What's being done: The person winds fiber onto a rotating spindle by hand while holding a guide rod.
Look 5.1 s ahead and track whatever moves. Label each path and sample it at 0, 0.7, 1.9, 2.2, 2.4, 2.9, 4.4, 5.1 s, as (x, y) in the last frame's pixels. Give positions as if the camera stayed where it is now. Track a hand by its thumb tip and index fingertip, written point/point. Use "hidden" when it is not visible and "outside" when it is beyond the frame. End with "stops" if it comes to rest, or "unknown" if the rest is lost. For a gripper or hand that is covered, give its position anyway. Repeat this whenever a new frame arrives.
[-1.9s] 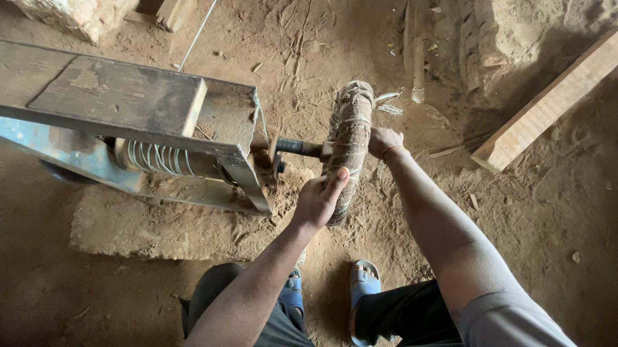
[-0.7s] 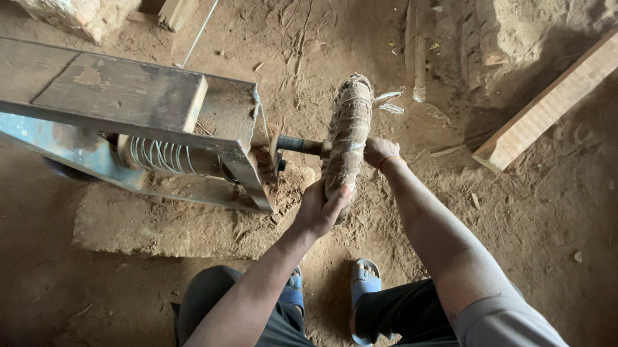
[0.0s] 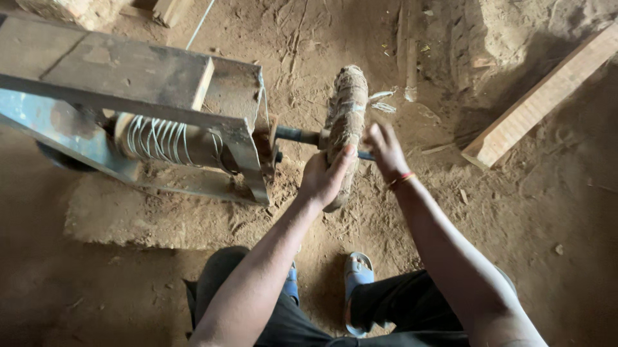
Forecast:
left hand: (349, 151)/(351, 169) (281, 195)/(281, 211) (340, 211)/(330, 198) (347, 211)/(335, 190) (344, 213)/(329, 187) (338, 210)/(333, 194) (337, 198)/(337, 191) (341, 187)/(343, 184)
right hand: (370, 126)/(372, 116) (334, 96)/(333, 77) (336, 89)/(339, 68) (334, 90)/(336, 71) (332, 88)/(333, 70) (329, 84)/(326, 74) (331, 69)/(358, 49) (330, 114)/(332, 84)

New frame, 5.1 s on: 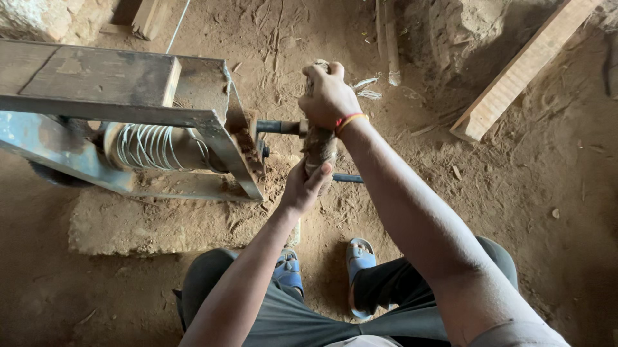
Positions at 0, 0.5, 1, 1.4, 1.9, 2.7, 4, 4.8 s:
left hand: (326, 169)/(328, 168) (333, 182)/(325, 171) (330, 203)/(317, 164) (333, 196)/(327, 178) (312, 189)/(303, 147) (318, 183)/(314, 145) (320, 190)/(321, 177) (320, 170)/(326, 177)
right hand: (308, 100)/(307, 71) (308, 90)/(307, 65) (306, 89)/(304, 66) (309, 80)/(305, 68) (310, 80)/(304, 75) (297, 120)/(302, 88) (307, 86)/(301, 79) (307, 74)/(297, 71)

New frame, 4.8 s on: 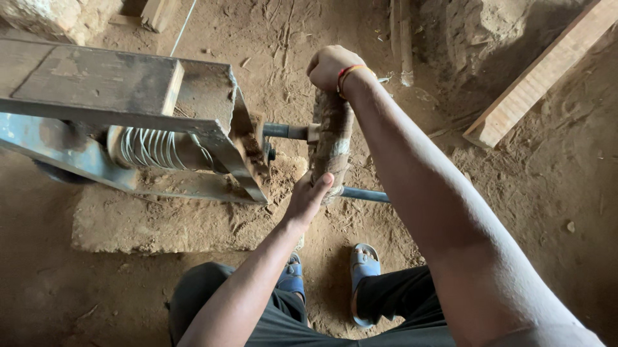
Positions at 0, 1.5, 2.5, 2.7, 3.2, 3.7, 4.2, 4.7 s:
left hand: (327, 180)/(332, 185) (332, 180)/(336, 179) (333, 187)/(335, 176) (329, 182)/(332, 178) (335, 160)/(338, 167) (332, 155)/(338, 162) (341, 206)/(328, 184) (335, 203)/(328, 193)
right hand: (317, 77)/(306, 74) (324, 79)/(311, 75) (327, 110)/(353, 71) (329, 100)/(349, 65) (334, 77)/(351, 60) (345, 135)/(357, 128) (346, 125)/(361, 126) (351, 103)/(367, 115)

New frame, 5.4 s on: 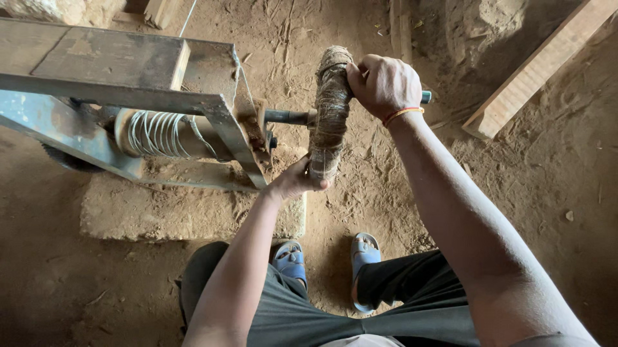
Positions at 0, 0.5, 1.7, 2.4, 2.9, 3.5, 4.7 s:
left hand: (322, 187)/(329, 159) (328, 175)/(331, 165) (327, 176)/(331, 161) (334, 196)/(329, 184) (340, 186)/(336, 165) (337, 185)/(338, 155) (350, 157)/(342, 156)
right hand: (350, 65)/(365, 79) (351, 56)/(365, 70) (354, 44)/(364, 56) (355, 40)/(365, 51) (356, 37)/(365, 50) (356, 40)/(362, 52) (359, 40)/(370, 53)

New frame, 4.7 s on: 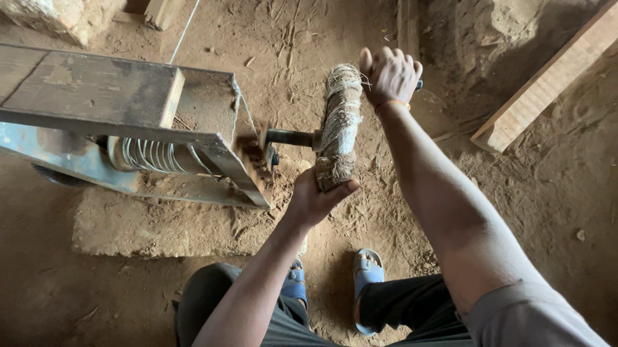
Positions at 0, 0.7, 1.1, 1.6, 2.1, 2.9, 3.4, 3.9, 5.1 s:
left hand: (355, 185)/(345, 179) (333, 203)/(334, 181) (340, 184)/(339, 172) (345, 161)/(344, 153) (331, 212)/(328, 167) (342, 191)/(344, 179) (341, 179)/(344, 177) (340, 170)/(343, 157) (341, 206)/(336, 183)
right hand: (367, 52)/(378, 66) (358, 84)/(363, 79) (357, 83)/(361, 80) (358, 94)/(361, 92) (357, 92)/(361, 93) (365, 105)/(361, 99) (371, 115)/(367, 103) (368, 120)/(365, 113) (354, 131)/(359, 125)

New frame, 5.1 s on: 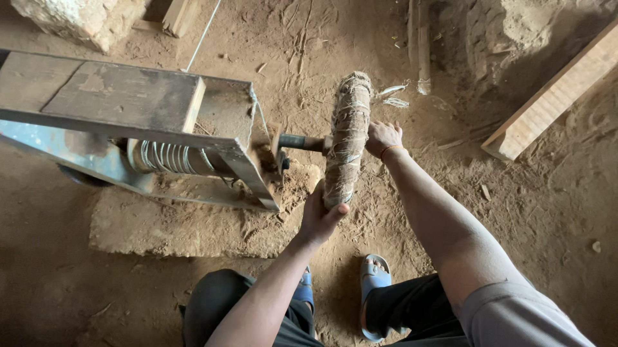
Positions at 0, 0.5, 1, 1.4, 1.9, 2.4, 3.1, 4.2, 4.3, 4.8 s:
fiber-wrapped handwheel with crank handle: (348, 142) (348, 140) (346, 141) (343, 142) (345, 142) (341, 137) (334, 141) stops
left hand: (346, 206)/(342, 184) (351, 187)/(351, 185) (352, 146)/(354, 163) (345, 152)/(348, 153) (346, 165)/(327, 145) (361, 160)/(331, 115) (351, 108)/(333, 73) (358, 116)/(337, 79) (353, 136)/(341, 90) (347, 128)/(337, 80)
right hand: (361, 135)/(366, 129) (364, 146)/(364, 140) (364, 170)/(362, 163) (360, 169)/(359, 166) (360, 167)/(356, 152) (350, 171)/(355, 162) (341, 193)/(350, 187) (345, 195)/(362, 202) stops

